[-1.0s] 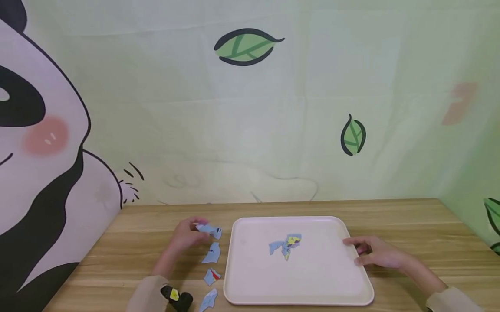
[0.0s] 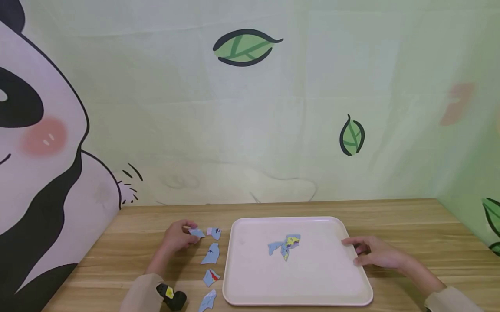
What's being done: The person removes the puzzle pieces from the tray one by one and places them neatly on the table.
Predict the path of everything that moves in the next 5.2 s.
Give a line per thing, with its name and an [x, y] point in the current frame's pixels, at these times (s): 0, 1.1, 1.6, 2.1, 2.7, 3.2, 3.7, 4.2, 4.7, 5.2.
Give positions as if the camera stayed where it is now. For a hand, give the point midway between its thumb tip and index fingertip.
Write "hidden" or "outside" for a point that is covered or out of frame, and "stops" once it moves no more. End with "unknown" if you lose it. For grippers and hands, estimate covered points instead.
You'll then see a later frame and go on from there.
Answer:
narrow plain blue puzzle piece: [273, 247] [273, 247] [273, 247] [273, 247] [273, 247] [276, 245] [274, 246] [272, 248] [268, 248] [257, 247]
left hand: [199, 227] [204, 226] [234, 223] [261, 227] [273, 236] [272, 239] [270, 241] [269, 243] [265, 243] [254, 241]

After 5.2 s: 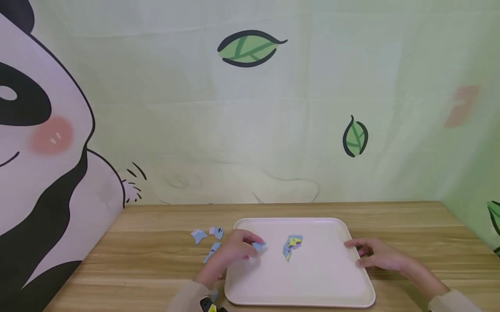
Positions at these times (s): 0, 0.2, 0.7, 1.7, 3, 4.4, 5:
narrow plain blue puzzle piece: [259, 247] [251, 246] [227, 247] [195, 254] stops
left hand: [256, 241] [249, 242] [228, 243] [199, 250] [194, 250] [273, 237] [285, 237]

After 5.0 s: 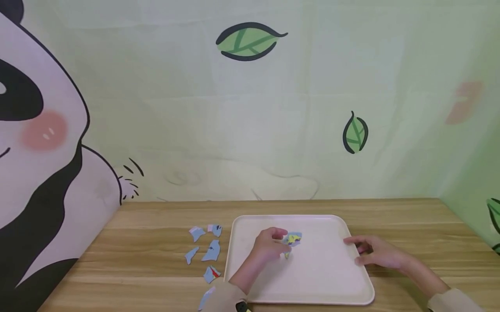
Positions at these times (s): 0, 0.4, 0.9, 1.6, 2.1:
left hand: [283, 234] [286, 236] [284, 238] [281, 240] [279, 244]

